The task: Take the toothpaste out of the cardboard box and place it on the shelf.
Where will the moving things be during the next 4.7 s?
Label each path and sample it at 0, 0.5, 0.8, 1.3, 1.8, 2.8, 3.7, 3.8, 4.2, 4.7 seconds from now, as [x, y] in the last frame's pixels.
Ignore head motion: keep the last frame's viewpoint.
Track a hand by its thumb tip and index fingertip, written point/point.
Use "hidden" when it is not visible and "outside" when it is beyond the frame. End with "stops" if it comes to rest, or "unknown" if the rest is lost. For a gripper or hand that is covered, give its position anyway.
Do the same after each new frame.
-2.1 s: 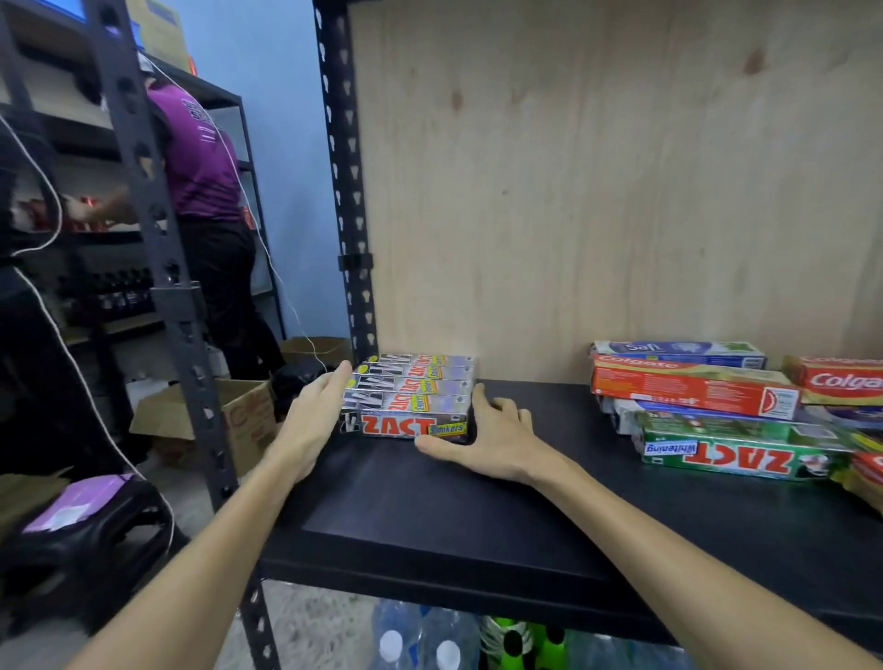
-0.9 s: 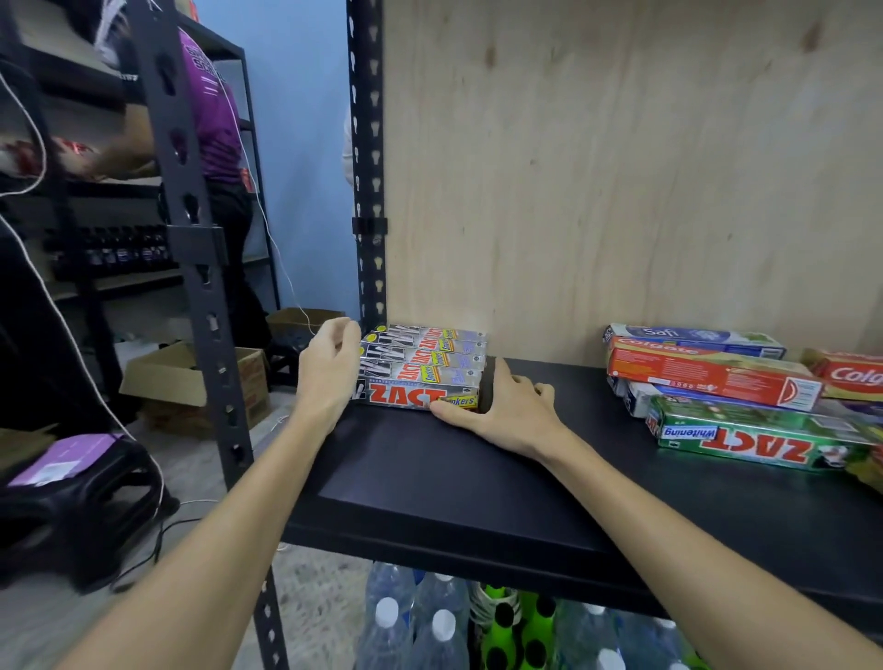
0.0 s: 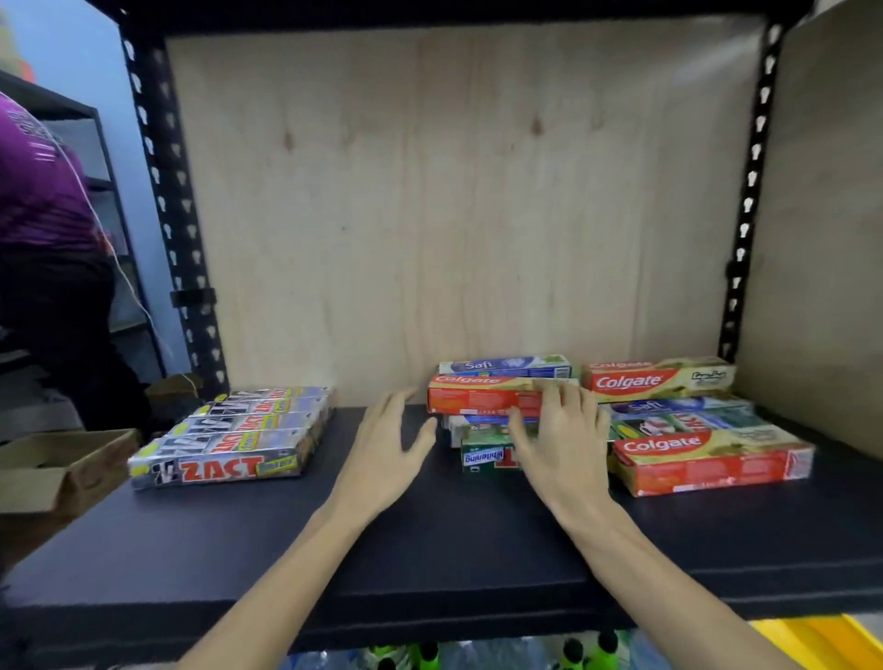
red and gold Colgate toothpaste box: [497, 397] [501, 395] [508, 394] [521, 392] [548, 390] [393, 413] [390, 401] [391, 400] [391, 401] [397, 394]
left hand: [432, 419]/[418, 390] [465, 398]/[446, 374] [459, 366]/[474, 382] [473, 370]/[474, 382] [499, 368]/[501, 381] [366, 423]/[345, 397] [346, 412]/[332, 389] [346, 411]/[333, 387] [354, 407]/[344, 385] [379, 367]/[370, 347]
right hand: [517, 413]/[543, 395] [525, 416]/[577, 403] [529, 407]/[579, 392] [548, 400]/[599, 379] [575, 401]/[628, 373] [438, 419]/[465, 408] [437, 399]/[453, 386] [437, 397]/[450, 384] [436, 396]/[445, 381] [440, 365]/[443, 353]

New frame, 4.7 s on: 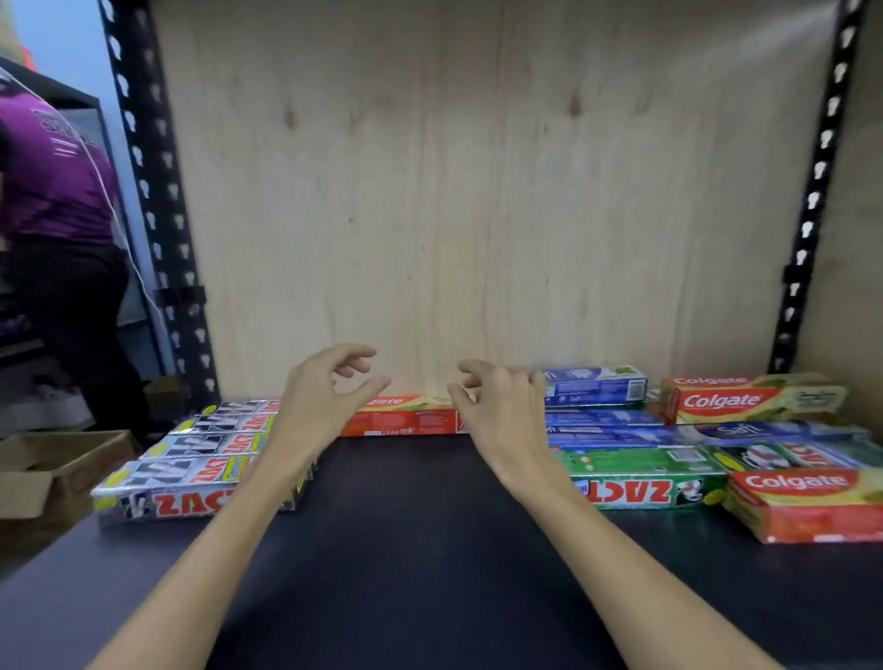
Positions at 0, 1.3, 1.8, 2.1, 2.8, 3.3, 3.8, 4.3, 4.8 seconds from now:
red and gold Colgate toothpaste box: [814, 503] [561, 529] [418, 487] [419, 458] [402, 435] stops
red and gold Colgate toothpaste box: [753, 398] [753, 398] [753, 398] [753, 398] [753, 398] [753, 398] [753, 398] [738, 399] [673, 415]
left hand: [387, 382]/[378, 358] [521, 594]/[486, 527] [349, 506]/[339, 462] [361, 458]/[348, 426] [351, 447]/[349, 405] [358, 431]/[351, 401] [414, 401]/[411, 379] [710, 391]/[669, 351] [627, 425]/[614, 392]
right hand: [457, 380]/[461, 367] [675, 572]/[685, 507] [477, 508]/[501, 469] [467, 466]/[483, 403] [442, 435]/[466, 372] [443, 433]/[467, 377] [575, 363]/[583, 355] [774, 405]/[816, 384] [765, 400]/[768, 415]

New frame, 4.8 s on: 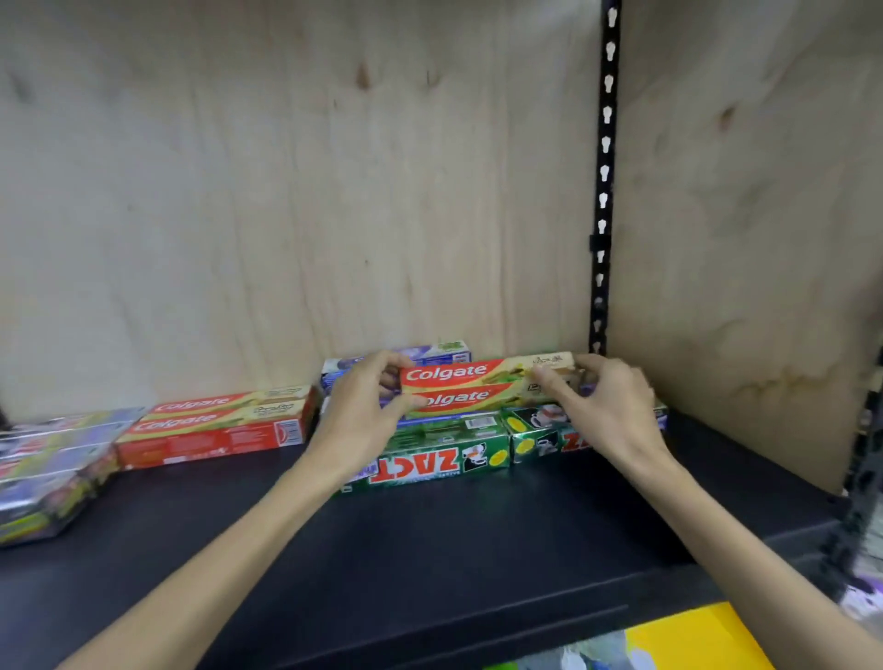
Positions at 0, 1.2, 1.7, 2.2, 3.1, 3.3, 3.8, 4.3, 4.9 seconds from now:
red and gold Colgate toothpaste box: [487, 383] [223, 503] [209, 525] [203, 523] [226, 490] [232, 458] [228, 450] [218, 451] [211, 453]
left hand: [426, 398]/[415, 367] [67, 578]/[77, 500] [15, 532]/[55, 526] [24, 563]/[44, 530] [109, 521]/[116, 482] [131, 491]/[131, 470] [145, 463]/[114, 413] [133, 461]/[111, 429] [132, 465]/[107, 422]
right hand: [537, 362]/[558, 375] [261, 539]/[297, 473] [264, 485]/[285, 524] [237, 532]/[250, 488] [258, 511]/[282, 460] [260, 467]/[278, 424] [258, 449]/[279, 392] [244, 452]/[272, 392] [244, 456]/[284, 399]

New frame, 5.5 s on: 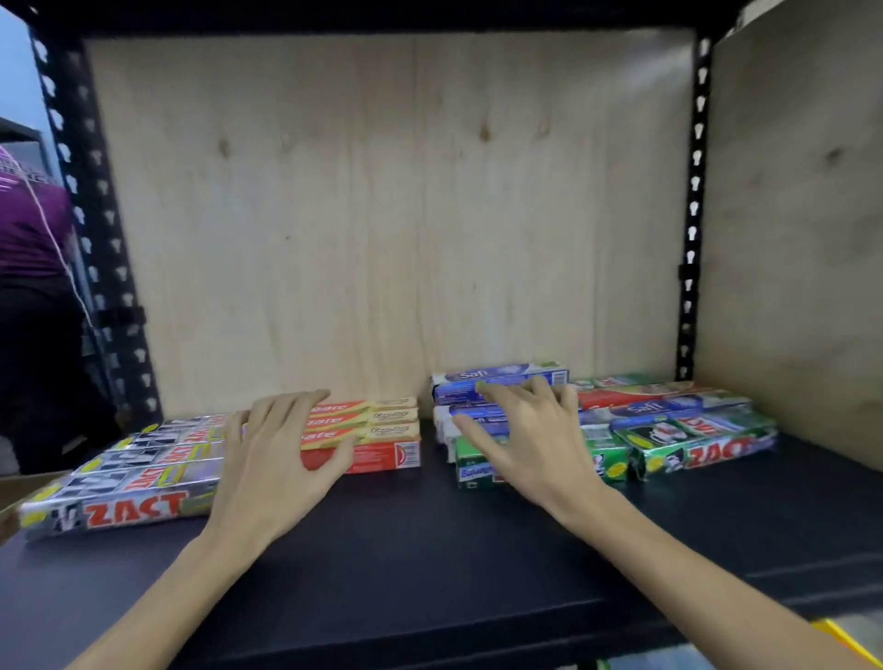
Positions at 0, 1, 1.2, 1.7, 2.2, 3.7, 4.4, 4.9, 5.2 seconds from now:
red and gold Colgate toothpaste box: [642, 394] [633, 386] [637, 363] [553, 434] [408, 528] [342, 511] [325, 472] stops
left hand: [348, 439]/[329, 400] [633, 383]/[602, 384] [610, 351]/[587, 359] [492, 432]/[476, 398] [318, 526]/[297, 508] [261, 534]/[258, 477] [262, 486]/[241, 446] [257, 502]/[252, 442] [254, 507]/[248, 438]
right hand: [460, 416]/[484, 397] [676, 380]/[698, 357] [689, 347]/[703, 323] [601, 425]/[639, 406] [487, 513]/[503, 491] [421, 515]/[433, 479] [384, 467]/[406, 416] [390, 475]/[407, 415] [392, 476]/[411, 418]

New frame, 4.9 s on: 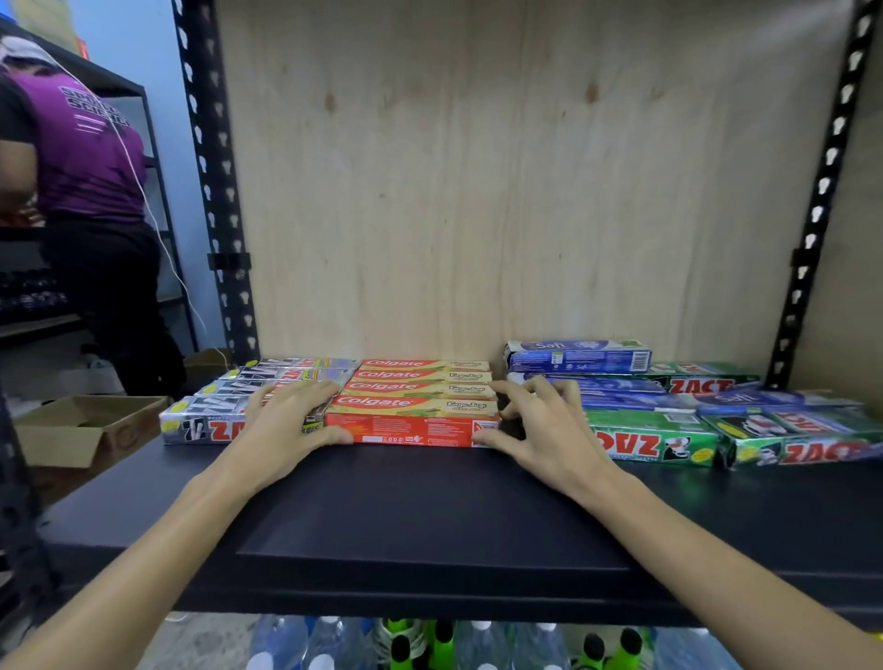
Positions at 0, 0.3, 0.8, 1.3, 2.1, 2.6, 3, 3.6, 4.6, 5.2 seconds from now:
blue Safi toothpaste box: [577, 356] [577, 356] [577, 356] [580, 354] [539, 418] [359, 463] [329, 462] stops
blue Safi toothpaste box: [586, 384] [586, 384] [586, 384] [586, 384] [586, 384] [586, 384] [586, 384] [598, 383] [599, 381] [496, 364]
left hand: [356, 436]/[344, 386] [353, 440]/[341, 382] [403, 408]/[387, 376] [534, 366]/[518, 366] [469, 429]/[461, 410] [285, 474]/[261, 454] [342, 429]/[310, 397] [572, 383]/[533, 397] [575, 377]/[517, 364] [443, 343]/[417, 348]
right hand: [473, 430]/[490, 377] [474, 432]/[492, 380] [565, 380]/[578, 366] [623, 372]/[635, 363] [605, 443]/[640, 428] [442, 486]/[467, 471] [531, 440]/[530, 433] [642, 391]/[662, 379] [650, 404]/[653, 384] [566, 389]/[587, 345]

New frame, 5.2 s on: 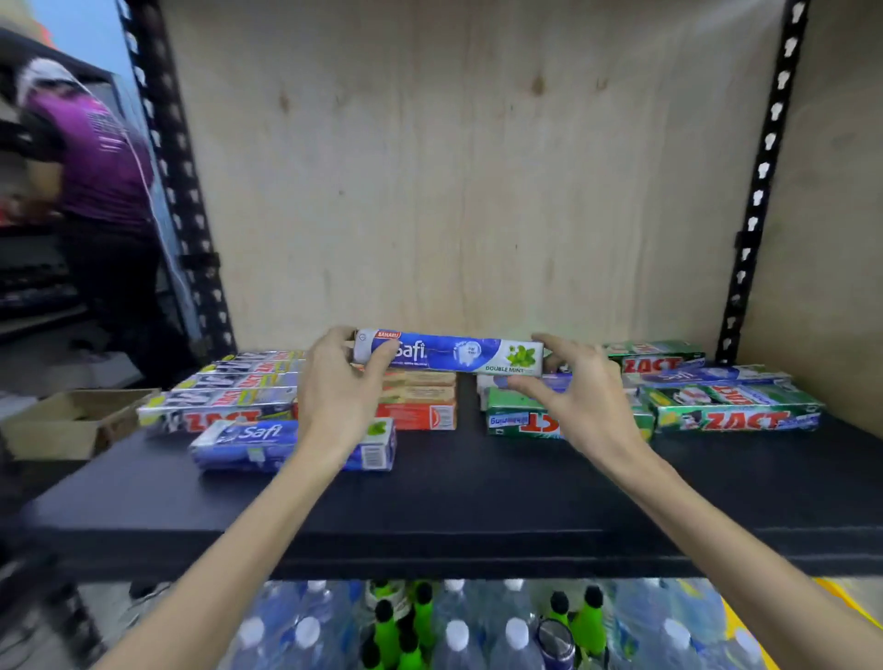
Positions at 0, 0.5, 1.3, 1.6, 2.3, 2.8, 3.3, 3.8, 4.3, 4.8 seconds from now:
blue Safi toothpaste box: [448, 352] [302, 418] [246, 423] stops
blue Safi toothpaste box: [545, 383] [545, 383] [545, 383] [551, 382] [544, 353] [485, 469] [478, 477] stops
left hand: [393, 337]/[370, 341] [221, 436]/[202, 411] [428, 398]/[424, 369] [477, 392]/[487, 366] [471, 365]/[478, 342] [405, 494]/[411, 447] [448, 445]/[450, 415] [486, 355]/[484, 337] [483, 366]/[486, 350] [471, 345]/[474, 354]
right hand: [506, 375]/[529, 333] [357, 417]/[375, 417] [522, 387]/[535, 363] [614, 384]/[614, 362] [612, 356]/[602, 327] [574, 472]/[560, 432] [622, 417]/[606, 396] [581, 364]/[573, 340] [569, 377]/[561, 344] [565, 369]/[560, 344]

